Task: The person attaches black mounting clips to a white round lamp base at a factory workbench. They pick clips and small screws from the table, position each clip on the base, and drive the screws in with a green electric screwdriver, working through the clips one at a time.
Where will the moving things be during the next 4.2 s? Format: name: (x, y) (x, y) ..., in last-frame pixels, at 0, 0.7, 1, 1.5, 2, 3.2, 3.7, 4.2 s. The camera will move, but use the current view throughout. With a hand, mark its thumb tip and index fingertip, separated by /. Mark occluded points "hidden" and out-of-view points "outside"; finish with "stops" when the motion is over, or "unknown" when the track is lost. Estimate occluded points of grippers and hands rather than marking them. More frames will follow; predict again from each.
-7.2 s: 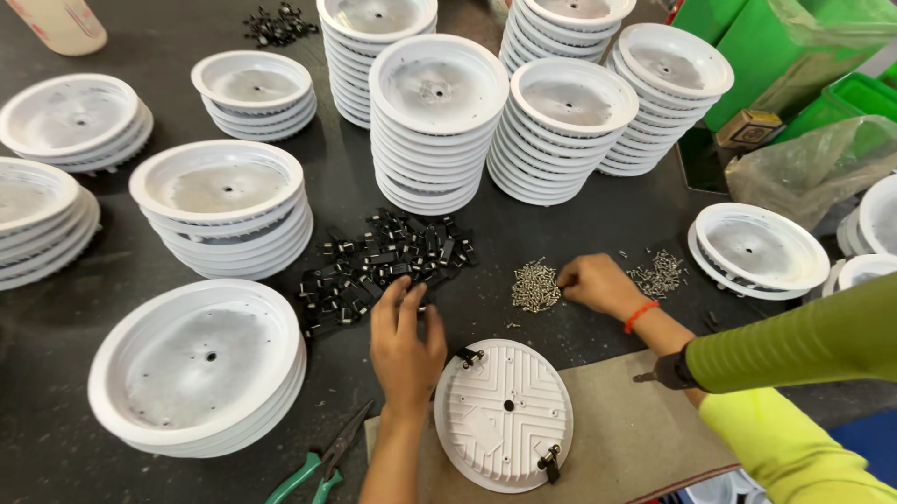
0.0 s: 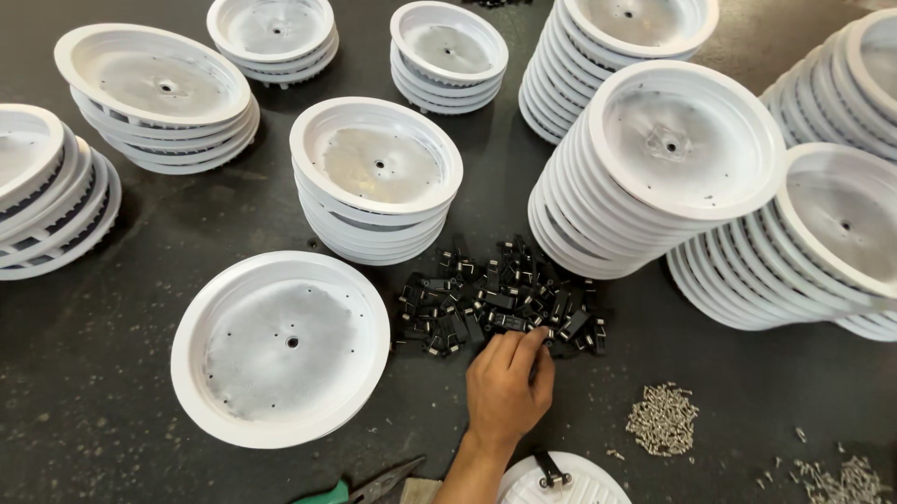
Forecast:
left hand: (542, 347)/(543, 329) (526, 336)/(523, 319) outside outside outside outside/(592, 493) outside/(514, 474) outside/(502, 469)
right hand: (801, 26)/(804, 13) outside outside outside outside outside outside (768, 499)/(765, 502)

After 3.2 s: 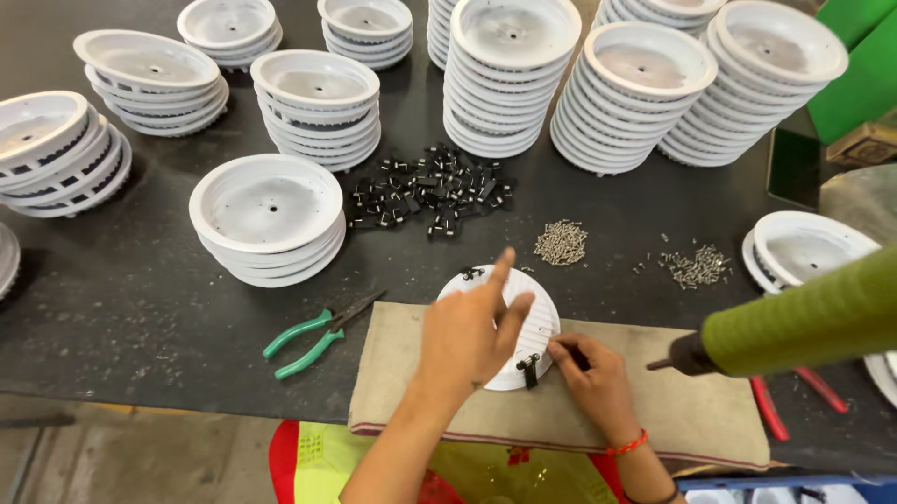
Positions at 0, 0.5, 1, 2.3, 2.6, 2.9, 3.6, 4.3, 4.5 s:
left hand: (518, 303)/(500, 269) (504, 329)/(448, 274) (487, 340)/(452, 301) (457, 286)/(449, 265) (435, 229)/(422, 218) (455, 236)/(437, 221) (445, 237)/(436, 230) stops
right hand: (554, 347)/(554, 342) (554, 347)/(555, 342) (626, 257)/(623, 257) (570, 329)/(571, 323) (567, 330)/(569, 323) stops

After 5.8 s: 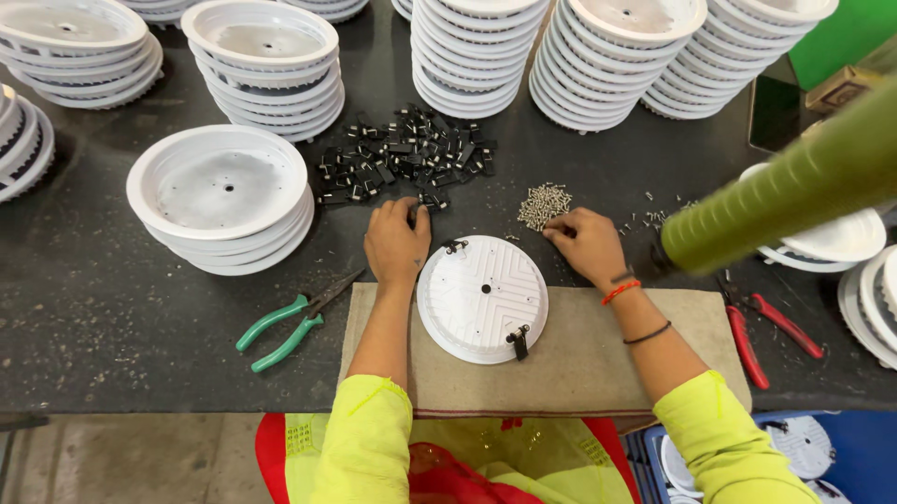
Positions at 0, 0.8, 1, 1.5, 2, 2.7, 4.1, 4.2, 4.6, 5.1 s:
green electric screwdriver: (785, 193) (785, 193) (785, 193) (785, 193) (785, 193) (696, 278) (686, 319) (686, 321) (675, 319) (661, 312)
small silver screw: (545, 228) (559, 264) (525, 328) (519, 337) hidden hidden hidden hidden hidden hidden
left hand: (425, 204)/(416, 201) (425, 202)/(416, 196) (426, 201)/(417, 195) (429, 198)/(420, 192) (511, 301)/(484, 245) (539, 344)/(509, 279) (551, 348)/(514, 281) stops
right hand: (544, 230)/(545, 221) (564, 265)/(559, 253) (542, 326)/(537, 315) (531, 334)/(522, 327) (643, 291)/(646, 260) (603, 279)/(639, 252) (638, 311)/(676, 279) (635, 312)/(675, 282) (633, 308)/(666, 277) (595, 309)/(636, 273)

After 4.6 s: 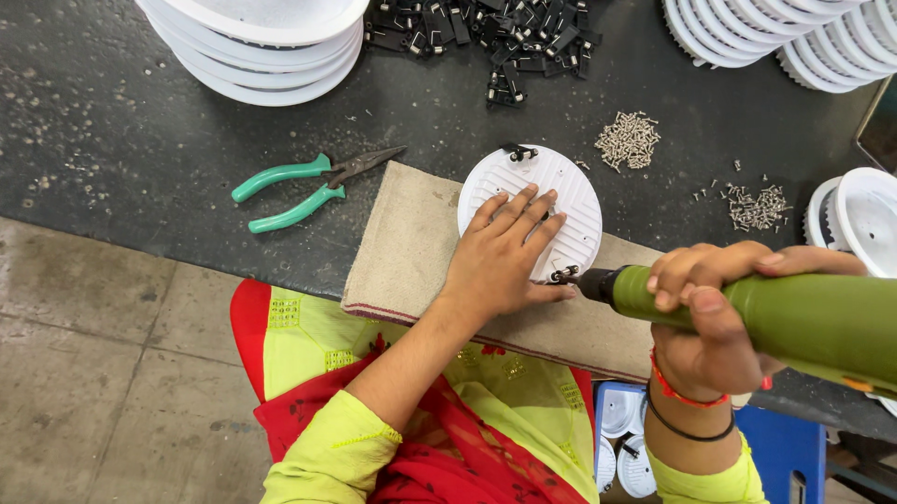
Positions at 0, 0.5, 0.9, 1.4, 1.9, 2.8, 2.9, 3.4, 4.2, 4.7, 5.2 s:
white round lamp base with black clips: (530, 214) (530, 214) (530, 214) (530, 221) (520, 294) (705, 325) (859, 295) outside outside stops
white round lamp base: (255, 13) (255, 13) (255, 13) (255, 13) (255, 13) (255, 13) (255, 13) (255, 13) (255, 13) (255, 13) outside
green electric screwdriver: (764, 315) (767, 307) (771, 302) (889, 220) outside outside stops
left hand: (574, 296)/(559, 214) (568, 292)/(560, 213) (571, 294)/(564, 213) (544, 304)/(562, 260) (495, 377)/(513, 331) (512, 275)/(502, 235) (512, 279)/(502, 240) (520, 287)/(512, 265) (506, 290)/(504, 269) (333, 82)/(302, 26) outside
right hand: (716, 289)/(776, 267) (674, 278)/(748, 253) (654, 276)/(719, 251) (725, 238)/(786, 198) (721, 218)/(795, 179) (713, 333)/(715, 319) (836, 324)/(865, 305) outside (682, 250)/(677, 247) (588, 245)/(592, 237) (640, 230)/(632, 227)

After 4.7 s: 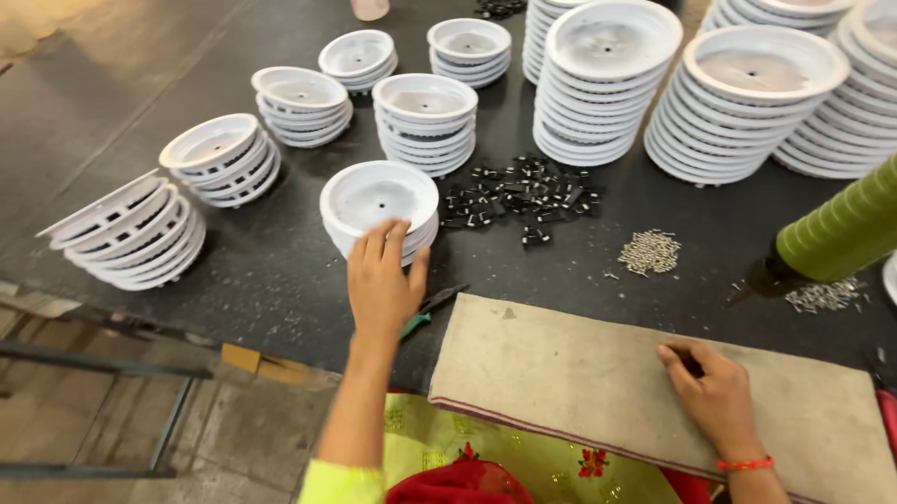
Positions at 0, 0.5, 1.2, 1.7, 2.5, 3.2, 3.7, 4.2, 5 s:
white round lamp base: (378, 197) (401, 183) (579, 343) stops
green electric screwdriver: (834, 235) (834, 235) (817, 201) (854, 328) (847, 329) (835, 352) (821, 332) outside (877, 193)
black mounting clip: hidden hidden (546, 237) (546, 237) (546, 237) (546, 237) (546, 237) (541, 236) (571, 429)
black mounting clip: hidden hidden (531, 238) (531, 238) (531, 238) (531, 238) (531, 238) (523, 235) (526, 289)
left hand: (423, 253)/(405, 227) (379, 207)/(379, 204) (564, 461)/(535, 414) (634, 412)/(594, 332) (643, 396)/(593, 334) (632, 402)/(593, 334) (628, 401)/(592, 336) (543, 235)/(521, 229) (585, 448)/(581, 427)
right hand: (664, 353)/(670, 346) (707, 330)/(702, 330) outside/(884, 152) (758, 330)/(782, 305) (710, 337)/(732, 319) (699, 355)/(718, 341) (681, 353)/(702, 329) (725, 346)/(735, 311) (615, 412)/(618, 374)

